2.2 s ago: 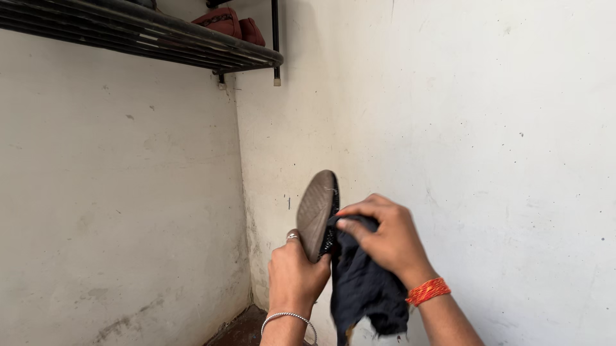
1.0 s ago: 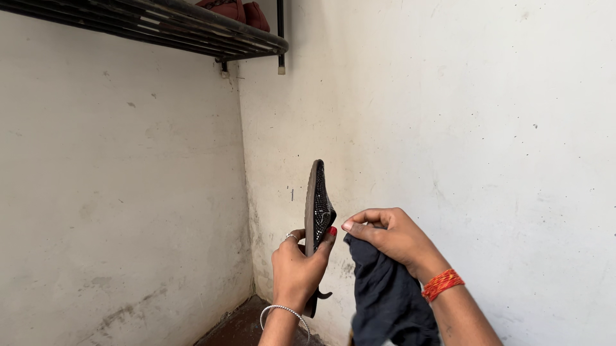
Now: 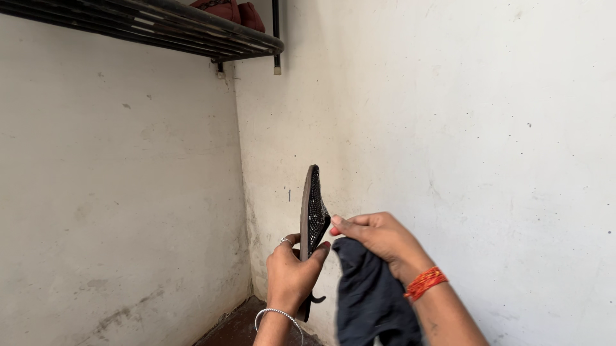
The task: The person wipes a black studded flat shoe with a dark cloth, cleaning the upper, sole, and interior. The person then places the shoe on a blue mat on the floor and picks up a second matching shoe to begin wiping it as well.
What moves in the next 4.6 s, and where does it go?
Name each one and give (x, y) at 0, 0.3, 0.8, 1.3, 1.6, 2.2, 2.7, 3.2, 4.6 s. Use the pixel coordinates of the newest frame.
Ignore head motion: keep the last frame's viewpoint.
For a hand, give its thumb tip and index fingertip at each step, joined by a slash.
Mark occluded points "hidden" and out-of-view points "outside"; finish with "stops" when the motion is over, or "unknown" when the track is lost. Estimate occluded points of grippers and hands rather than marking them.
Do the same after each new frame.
black studded flat shoe: (312, 229) (314, 231) (315, 232) (311, 233) (311, 215) (320, 225) (319, 231) (322, 240) (302, 246)
dark cloth: (372, 300) (360, 297) (394, 302) (355, 274) (346, 287) (361, 274) (364, 285) (369, 305) (365, 302)
left hand: (325, 247)/(303, 242) (325, 249)/(306, 243) (326, 246)/(315, 246) (316, 247)/(307, 241) (313, 251)/(298, 238) (325, 236)/(317, 231) (316, 245)/(308, 240) (315, 241)/(310, 236) (312, 226)/(321, 228)
right hand: (334, 220)/(335, 236) (335, 230)/(331, 234) (361, 235)/(379, 239) (330, 220)/(329, 208) (307, 245)/(309, 234) (334, 217)/(337, 210) (334, 222)/(339, 216) (333, 240)/(333, 209) (337, 243)/(335, 222)

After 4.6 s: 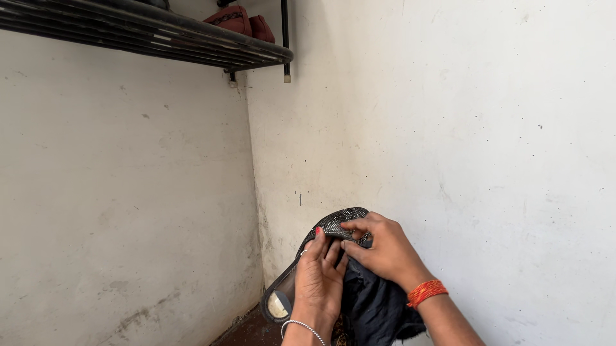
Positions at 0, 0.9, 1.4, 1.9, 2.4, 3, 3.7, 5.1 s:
black studded flat shoe: (310, 248) (285, 258) (279, 262) (260, 276) (268, 251) (281, 239) (286, 229) (291, 237)
dark cloth: (373, 304) (361, 264) (344, 280) (332, 287) (350, 278) (345, 270) (347, 251) (351, 276)
left hand: (320, 228)/(329, 231) (302, 229)/(300, 241) (295, 223)/(319, 234) (282, 220)/(313, 233) (267, 222)/(281, 235) (275, 217)/(311, 220) (268, 217)/(284, 227) (295, 216)/(323, 215)
right hand: (344, 245)/(342, 224) (375, 191)/(378, 196) (317, 243)/(320, 207) (318, 251)/(303, 232) (340, 240)/(323, 228) (339, 234)/(325, 211) (356, 220)/(353, 191) (344, 238)/(331, 224)

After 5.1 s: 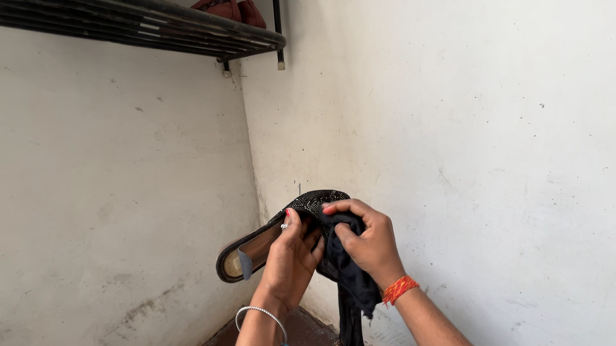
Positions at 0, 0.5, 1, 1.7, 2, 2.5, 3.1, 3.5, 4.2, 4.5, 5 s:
black studded flat shoe: (286, 227) (276, 240) (289, 216) (301, 223) (297, 225) (291, 216) (309, 224) (299, 224) (288, 236) stops
dark cloth: (348, 264) (347, 264) (355, 279) (357, 259) (354, 258) (339, 274) (349, 256) (340, 264) (340, 279) (341, 288) (342, 293)
left hand: (289, 206)/(319, 204) (286, 203)/(334, 216) (232, 214)/(299, 222) (325, 224)/(313, 236) (321, 230)/(318, 244) (289, 219)/(293, 223) (316, 224)/(310, 225) (300, 223)/(303, 221) (273, 215)/(272, 220) (278, 219)/(279, 223) (278, 221)/(276, 223)
right hand: (340, 226)/(327, 213) (329, 224)/(320, 195) (338, 238)/(322, 233) (345, 207)/(342, 187) (343, 206)/(338, 186) (323, 230)/(304, 214) (336, 201)/(333, 184) (323, 215)/(316, 203) (313, 240)/(303, 233) (313, 255)/(306, 248) (312, 259)/(307, 250)

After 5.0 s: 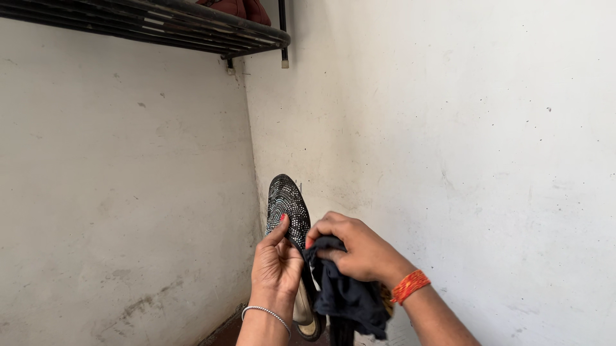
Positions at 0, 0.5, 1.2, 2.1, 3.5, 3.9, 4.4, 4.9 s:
black studded flat shoe: (295, 235) (298, 234) (291, 230) (288, 219) (307, 216) (299, 221) (309, 223) (297, 222)
dark cloth: (346, 293) (352, 290) (355, 302) (352, 290) (371, 302) (363, 269) (347, 262) (344, 281)
left hand: (282, 219)/(281, 220) (285, 215)/(285, 214) (274, 215)/(276, 214) (261, 204)/(262, 207) (312, 214)/(303, 224) (307, 213)/(289, 224) (306, 219)/(288, 231) (298, 226)/(295, 231)
right hand: (317, 258)/(312, 249) (323, 252)/(317, 243) (324, 278)/(316, 267) (310, 251)/(309, 226) (319, 252)/(319, 245) (361, 199)/(360, 208) (330, 204)/(331, 187) (315, 245)/(307, 237)

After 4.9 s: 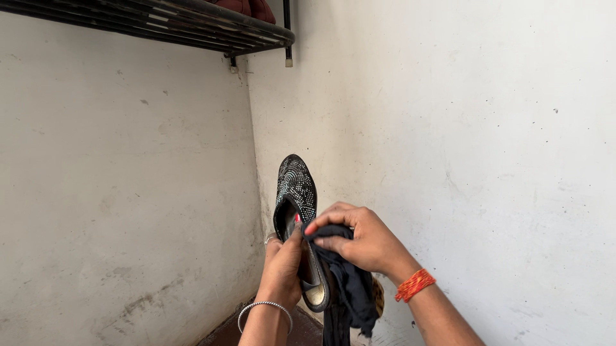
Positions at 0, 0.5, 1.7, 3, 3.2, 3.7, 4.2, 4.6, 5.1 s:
black studded flat shoe: (298, 221) (311, 223) (306, 223) (255, 241) (252, 240) (263, 240) (259, 227) (256, 218) (265, 207)
dark cloth: (346, 281) (360, 251) (351, 280) (338, 285) (329, 286) (336, 284) (338, 271) (335, 269) (361, 254)
left hand: (300, 225)/(296, 230) (321, 227)/(289, 228) (307, 214)/(312, 212) (245, 237)/(248, 253) (230, 240)/(236, 263) (238, 221)/(256, 230) (271, 195)/(279, 207) (263, 185)/(235, 237) (313, 231)/(222, 211)
right hand: (317, 244)/(309, 236) (353, 196)/(350, 187) (329, 222)/(321, 212) (312, 238)/(307, 226) (298, 245)/(293, 227) (309, 237)/(304, 225) (321, 223)/(319, 215) (311, 220)/(312, 211) (357, 190)/(357, 183)

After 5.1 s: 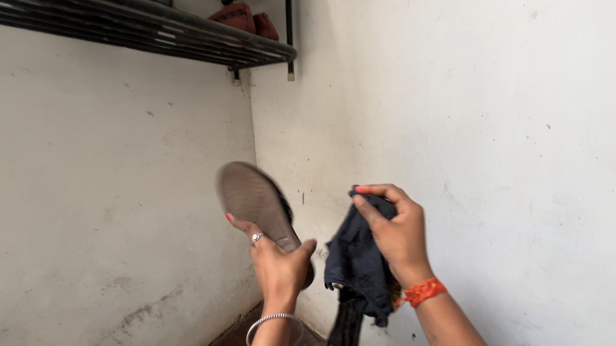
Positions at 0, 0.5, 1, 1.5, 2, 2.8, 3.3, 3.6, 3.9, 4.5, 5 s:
black studded flat shoe: (265, 216) (302, 237) (316, 236) (324, 214) (294, 235) (332, 248) (299, 239) (323, 242) (328, 238) (340, 218) (301, 261)
dark cloth: (360, 264) (352, 266) (335, 287) (340, 286) (334, 279) (362, 271) (319, 280) (367, 270) (378, 275) (332, 296) (336, 286)
left hand: (313, 240)/(222, 220) (308, 232)/(308, 257) (312, 224)/(308, 226) (291, 210)/(304, 229) (312, 216)/(293, 214) (318, 233)/(305, 219) (285, 216)/(271, 206) (280, 220)/(271, 212) (283, 219)/(282, 220) (288, 217)/(292, 220) (298, 230)/(298, 234)
right hand: (356, 200)/(356, 194) (342, 208)/(342, 201) (324, 228)/(324, 223) (320, 237)/(310, 221) (322, 229)/(313, 213) (380, 230)/(367, 219) (311, 230)/(304, 204) (377, 223)/(379, 210) (378, 219)/(384, 209) (307, 237)/(305, 226) (316, 243)/(314, 227)

